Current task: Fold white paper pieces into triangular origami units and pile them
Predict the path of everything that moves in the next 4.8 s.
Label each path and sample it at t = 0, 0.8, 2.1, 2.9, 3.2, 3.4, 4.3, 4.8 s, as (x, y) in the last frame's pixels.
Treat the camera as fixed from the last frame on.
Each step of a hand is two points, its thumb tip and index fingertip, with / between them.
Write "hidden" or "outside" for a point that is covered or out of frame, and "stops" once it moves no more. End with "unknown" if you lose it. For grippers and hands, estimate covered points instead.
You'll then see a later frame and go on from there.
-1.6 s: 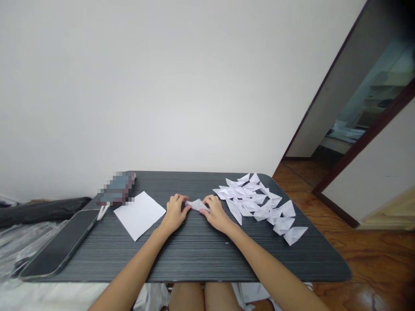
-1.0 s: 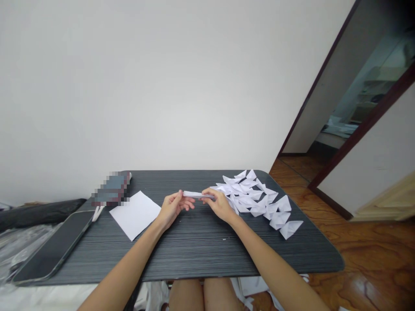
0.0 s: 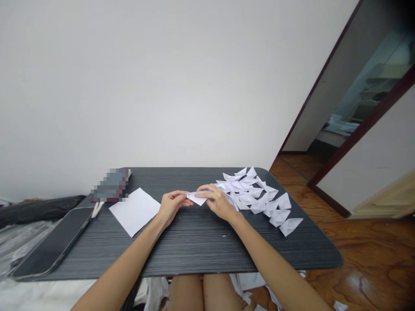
white folded origami paper: (198, 198) (196, 197) (195, 184) (196, 186) (197, 189) (197, 190) (207, 176) (206, 184)
left hand: (188, 195)/(191, 194) (187, 193)/(188, 194) (185, 191)/(184, 189) (185, 191)/(183, 185) (187, 194)/(187, 191) (188, 194)/(188, 194) (207, 182)/(208, 172) (203, 184)/(205, 174)
right hand: (206, 197)/(194, 196) (210, 191)/(205, 190) (208, 186)/(210, 188) (208, 192)/(209, 193) (209, 192)/(207, 186) (210, 192)/(205, 189) (206, 180)/(204, 173) (208, 183)/(202, 178)

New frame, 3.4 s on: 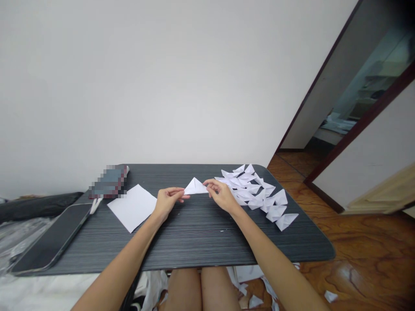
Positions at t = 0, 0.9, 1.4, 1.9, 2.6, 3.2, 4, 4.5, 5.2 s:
white folded origami paper: (195, 187) (205, 173) (204, 180) (205, 183) (203, 179) (201, 180) (209, 188) (210, 186) (205, 182)
left hand: (186, 191)/(186, 190) (205, 179)/(206, 168) (201, 180)/(203, 170) (203, 183)/(206, 177) (201, 182)/(201, 176) (200, 181)/(199, 179) (208, 186)/(207, 180) (210, 188)/(204, 177) (203, 182)/(200, 174)
right hand: (208, 189)/(203, 185) (204, 177)/(202, 170) (206, 179)/(200, 175) (207, 179)/(202, 176) (204, 183)/(202, 172) (207, 179)/(205, 185) (210, 177)/(206, 180) (211, 176)/(209, 180) (208, 182)/(212, 190)

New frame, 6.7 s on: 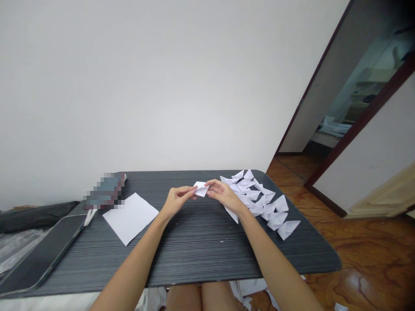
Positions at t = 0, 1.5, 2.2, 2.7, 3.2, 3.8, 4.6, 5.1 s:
white folded origami paper: (201, 188) (203, 191) (202, 192) (204, 193) (202, 198) (205, 203) (203, 196) (201, 195)
left hand: (196, 192)/(199, 188) (200, 193)/(203, 190) (197, 190)/(200, 183) (197, 190)/(197, 190) (202, 195)/(203, 189) (206, 199)/(206, 194) (200, 192)/(201, 190) (199, 190)/(201, 185)
right hand: (208, 193)/(207, 187) (205, 192)/(204, 189) (207, 191)/(209, 190) (208, 190)/(214, 191) (205, 196)/(205, 189) (205, 197)/(205, 199) (208, 193)/(210, 196) (207, 194)/(207, 196)

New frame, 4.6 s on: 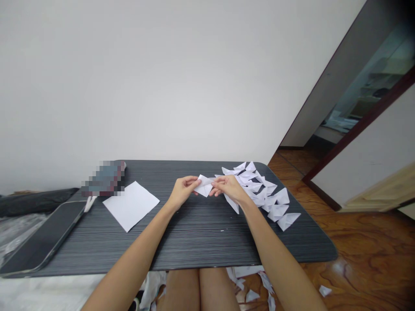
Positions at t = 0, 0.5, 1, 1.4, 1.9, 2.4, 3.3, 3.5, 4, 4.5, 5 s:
white folded origami paper: (204, 186) (203, 185) (202, 184) (199, 192) (197, 193) (197, 193) (197, 195) (205, 192) (200, 190) (200, 186) (201, 184)
left hand: (202, 182)/(202, 180) (201, 180)/(203, 175) (202, 183)/(206, 183) (194, 191)/(196, 192) (188, 192)/(192, 196) (189, 192)/(190, 195) (189, 196)/(194, 197) (194, 199)/(193, 199) (197, 190)/(199, 189) (197, 186)/(198, 191) (197, 188)/(201, 183)
right hand: (210, 184)/(211, 186) (210, 184)/(208, 186) (207, 181)/(210, 180) (209, 190)/(207, 192) (209, 192)/(206, 196) (205, 191)/(205, 194) (210, 198)/(200, 197) (213, 196)/(207, 199) (206, 196)/(199, 191) (204, 184)/(199, 191) (204, 188)/(198, 181)

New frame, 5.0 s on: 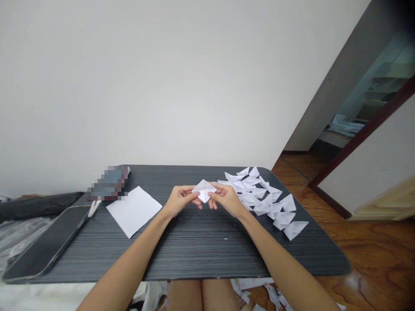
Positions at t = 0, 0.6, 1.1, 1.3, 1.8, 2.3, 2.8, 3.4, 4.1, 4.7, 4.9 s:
white folded origami paper: (204, 190) (205, 195) (205, 199) (206, 196) (205, 197) (206, 202) (208, 193) (205, 196) stops
left hand: (200, 194)/(204, 189) (201, 191)/(196, 189) (201, 193)/(200, 192) (202, 194)/(203, 194) (200, 195)/(202, 200) (202, 197)/(203, 206) (204, 198)/(206, 198) (205, 199)/(205, 188) (200, 192)/(202, 192) (205, 197)/(206, 195) (206, 197)/(206, 195)
right hand: (208, 194)/(202, 186) (209, 193)/(202, 188) (211, 199)/(204, 200) (211, 194)/(205, 190) (209, 192)/(209, 196) (208, 194)/(206, 199) (207, 195)/(208, 190) (209, 197)/(201, 185) (207, 197)/(199, 188) (207, 194)/(204, 197) (206, 193)/(204, 195)

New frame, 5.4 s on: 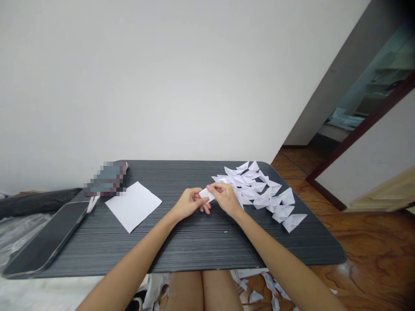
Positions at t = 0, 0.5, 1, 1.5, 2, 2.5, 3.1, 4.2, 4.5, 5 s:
left hand: (211, 197)/(209, 200) (206, 191)/(207, 203) (203, 192)/(203, 187) (204, 192)/(206, 188) (204, 196)/(203, 195) (201, 192)/(203, 191) (200, 195)/(202, 195) (204, 200)/(206, 194) (204, 198)/(205, 194) (203, 194)/(204, 193)
right hand: (207, 187)/(205, 193) (206, 188)/(205, 194) (206, 189)/(199, 190) (207, 190)/(202, 190) (206, 193)/(203, 198) (208, 189)/(203, 191) (216, 188)/(208, 188) (209, 199)/(204, 193) (211, 195)/(207, 194) (210, 192)/(210, 194)

